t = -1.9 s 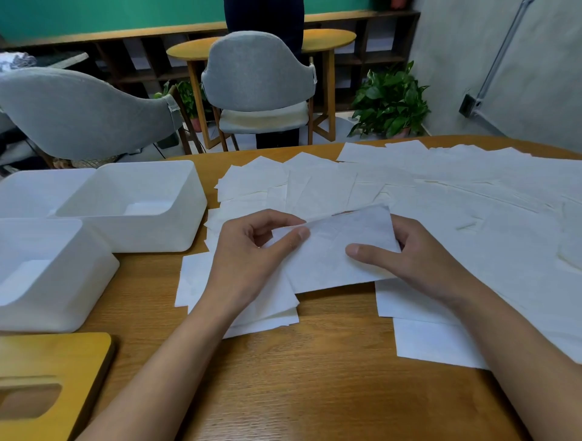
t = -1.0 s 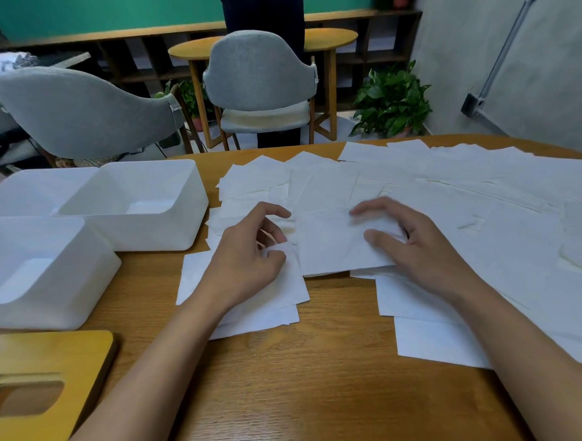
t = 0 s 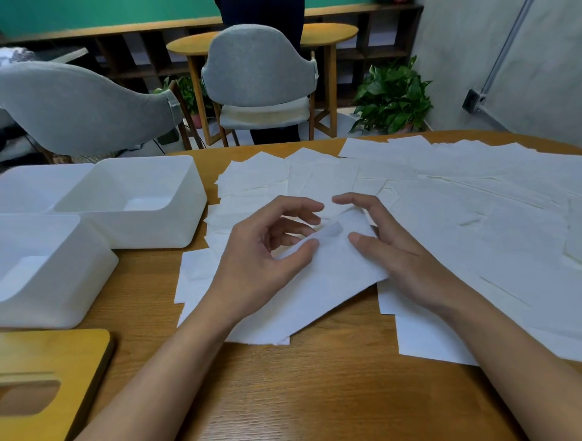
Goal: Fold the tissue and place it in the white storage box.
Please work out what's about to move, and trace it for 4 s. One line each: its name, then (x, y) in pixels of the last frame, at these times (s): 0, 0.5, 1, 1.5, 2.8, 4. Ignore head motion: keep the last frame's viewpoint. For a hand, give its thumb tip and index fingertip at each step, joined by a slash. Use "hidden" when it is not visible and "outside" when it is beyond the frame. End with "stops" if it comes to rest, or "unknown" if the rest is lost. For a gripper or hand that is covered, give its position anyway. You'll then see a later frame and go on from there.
stack of white tissues: (323, 273) (321, 278) (340, 242) (342, 260) (316, 230) outside
left hand: (315, 241)/(318, 209) (330, 242)/(324, 207) (322, 231)/(307, 198) (338, 262)/(313, 207) (281, 241)/(271, 173) outside
right hand: (350, 233)/(333, 200) (329, 269)/(332, 189) (353, 240)/(381, 161) (345, 261)/(367, 173) (334, 232)/(356, 157) outside

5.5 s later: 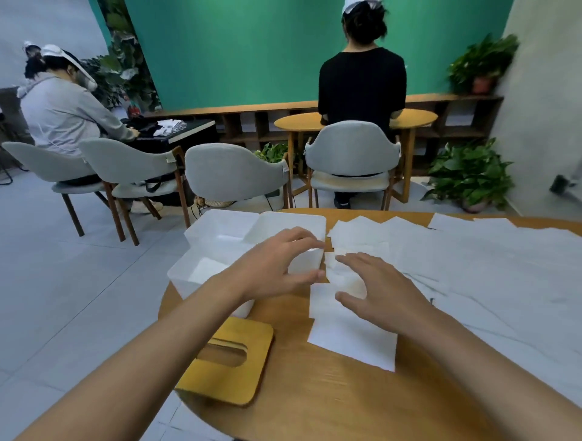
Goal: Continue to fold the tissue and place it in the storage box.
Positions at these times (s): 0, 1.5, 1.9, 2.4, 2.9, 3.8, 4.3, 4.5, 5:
stack of white tissues: (353, 338) (402, 295) (404, 308) (403, 317) (427, 297) (420, 299) (418, 306) stops
left hand: (326, 269)/(328, 241) (389, 285)/(392, 283) (393, 297)/(394, 276) (399, 299)/(399, 280) (385, 320)/(379, 307) (409, 297)/(408, 282) (410, 294)/(405, 268) (411, 295)/(407, 269) (402, 290)/(401, 272)
right hand: (333, 288)/(336, 248) (415, 301)/(430, 259) (416, 310)/(432, 254) (415, 314)/(412, 275) (445, 292)/(432, 285) (419, 301)/(417, 296) (421, 296)/(420, 280) (422, 293)/(420, 275) (425, 304)/(416, 295)

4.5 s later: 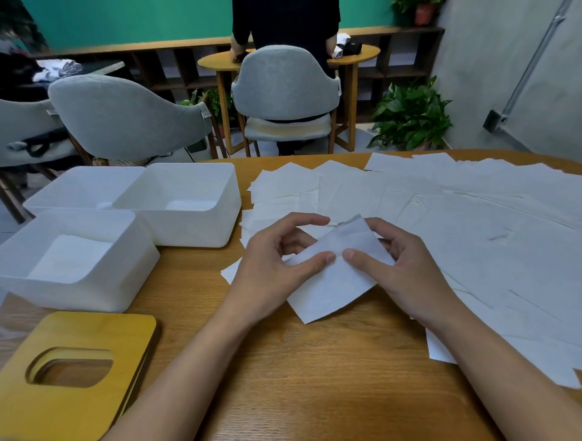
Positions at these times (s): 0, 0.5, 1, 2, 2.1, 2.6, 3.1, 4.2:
stack of white tissues: (335, 270) (338, 269) (350, 257) (346, 239) (335, 265) (330, 269) (339, 261) (406, 237)
left hand: (332, 253)/(326, 220) (322, 248)/(320, 224) (304, 271)/(292, 265) (311, 259)/(318, 261) (314, 251)/(321, 248) (327, 245)/(319, 222) (331, 246)/(323, 217) (326, 229)/(333, 210)
right hand: (346, 249)/(343, 225) (350, 262)/(338, 253) (369, 250)/(352, 244) (348, 269)/(339, 239) (345, 267)/(347, 248) (335, 259)/(337, 232) (350, 250)/(363, 188) (416, 235)/(403, 227)

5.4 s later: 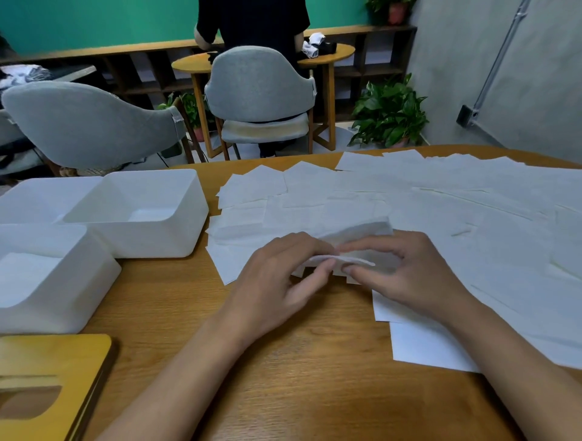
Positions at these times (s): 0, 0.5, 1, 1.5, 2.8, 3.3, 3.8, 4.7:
stack of white tissues: (356, 244) (331, 258) (324, 269) (327, 269) (326, 273) (330, 262) (402, 207) (362, 216)
left hand: (330, 257)/(331, 251) (306, 245)/(301, 221) (304, 236)/(302, 233) (313, 252)/(310, 247) (316, 249)/(313, 243) (313, 249)/(311, 247) (330, 261)/(323, 220) (318, 250)/(331, 242)
right hand: (345, 271)/(337, 248) (351, 259)/(342, 251) (340, 290)/(333, 265) (366, 238)/(341, 247) (336, 272)/(325, 224) (350, 270)/(355, 192) (415, 215)/(402, 201) (371, 259)/(360, 213)

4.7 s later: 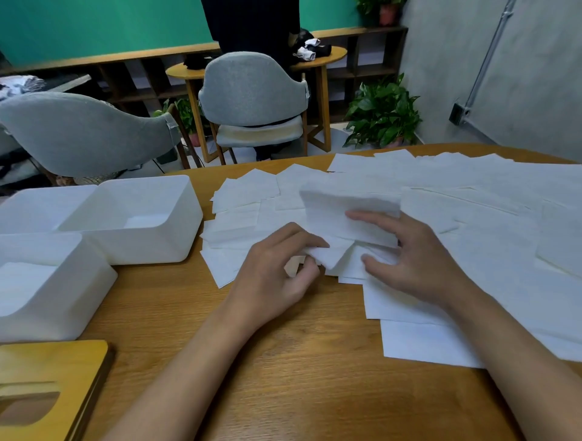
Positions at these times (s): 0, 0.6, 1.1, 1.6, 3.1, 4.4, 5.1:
stack of white tissues: (351, 216) (334, 249) (316, 286) (328, 266) (412, 204) (388, 233) (410, 208)
left hand: (309, 251)/(321, 242) (311, 235)/(301, 198) (323, 259)/(324, 216) (318, 246)/(316, 232) (372, 238)/(374, 234) (369, 216)/(363, 198) (381, 273)/(372, 243)
right hand: (362, 258)/(349, 214) (347, 246)/(341, 243) (327, 277)/(320, 271) (340, 254)/(342, 194) (424, 208)/(405, 203) (406, 226)/(422, 168) (423, 220)/(407, 209)

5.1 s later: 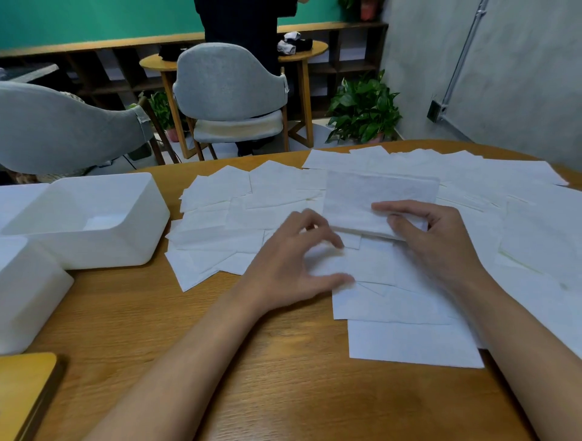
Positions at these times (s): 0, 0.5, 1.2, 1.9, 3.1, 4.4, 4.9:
stack of white tissues: (378, 206) (369, 209) (344, 243) (350, 229) (357, 238) (343, 241) (354, 228)
left hand: (349, 273)/(340, 241) (333, 243)/(336, 241) (335, 229)/(324, 204) (329, 235)/(312, 192) (315, 221)/(318, 221) (327, 238)/(309, 204) (378, 348)/(382, 319)
right hand: (391, 217)/(375, 206) (377, 218)/(365, 213) (352, 243)/(356, 192) (367, 234)/(352, 226) (407, 221)/(362, 218) (359, 239)/(350, 201) (371, 235)/(353, 222)

